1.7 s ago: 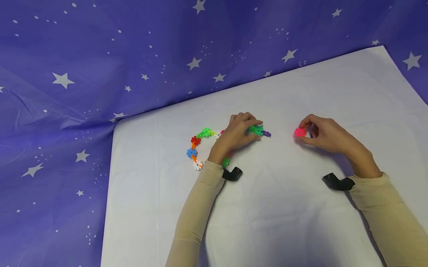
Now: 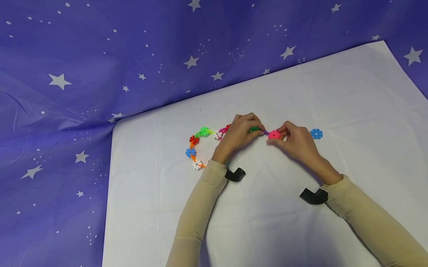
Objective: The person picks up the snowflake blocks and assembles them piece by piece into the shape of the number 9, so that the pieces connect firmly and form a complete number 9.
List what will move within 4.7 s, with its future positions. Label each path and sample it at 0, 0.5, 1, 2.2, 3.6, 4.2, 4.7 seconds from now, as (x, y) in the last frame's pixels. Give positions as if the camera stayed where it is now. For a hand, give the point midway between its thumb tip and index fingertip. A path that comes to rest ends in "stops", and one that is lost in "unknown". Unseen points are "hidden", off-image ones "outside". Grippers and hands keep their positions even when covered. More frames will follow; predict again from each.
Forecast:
blue snowflake block: (316, 134) (316, 134) (316, 134) (310, 132) (281, 140) stops
left hand: (264, 132) (264, 132) (265, 132) (271, 136) (272, 138) stops
right hand: (273, 138) (274, 139) (271, 139) (308, 134) (280, 143) (279, 145) (278, 147)

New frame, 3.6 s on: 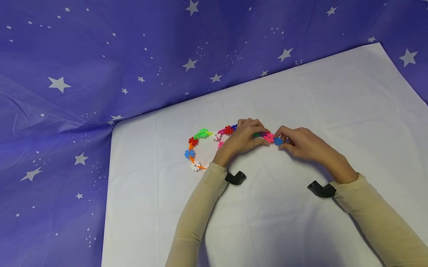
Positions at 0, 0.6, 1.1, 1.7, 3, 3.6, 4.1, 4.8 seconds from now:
multicolored snowflake block assembly: (217, 137) (218, 137) (217, 138) (216, 137) (219, 131) (225, 127) (230, 129) (240, 138)
pink snowflake block: (269, 138) (268, 138) (267, 139) (267, 141) (268, 146) (269, 155) (269, 167) (238, 193)
blue snowflake block: (278, 141) (278, 142) (276, 143) (274, 144) (276, 152) (273, 164) (273, 176) (233, 202)
left hand: (270, 139) (269, 140) (269, 141) (211, 136) (191, 140) (198, 138) (204, 135) (207, 134)
right hand: (278, 144) (277, 146) (276, 148) (273, 142) (262, 140) (262, 137) (259, 143) (249, 163)

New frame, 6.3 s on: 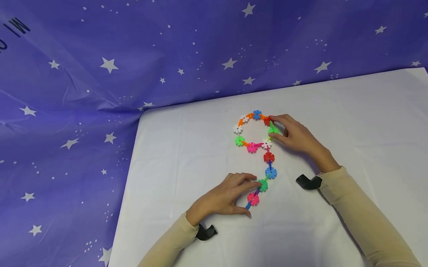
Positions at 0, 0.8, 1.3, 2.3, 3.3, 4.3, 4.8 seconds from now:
left hand: (255, 202) (236, 145) (239, 141) (268, 126) (268, 129) stops

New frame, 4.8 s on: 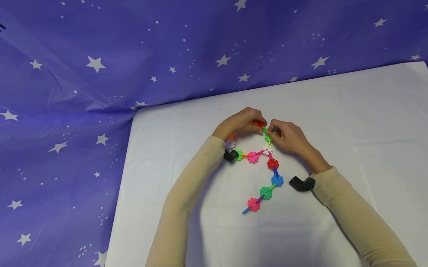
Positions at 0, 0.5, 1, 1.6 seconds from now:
left hand: (264, 129) (256, 125) (235, 147) (245, 195)

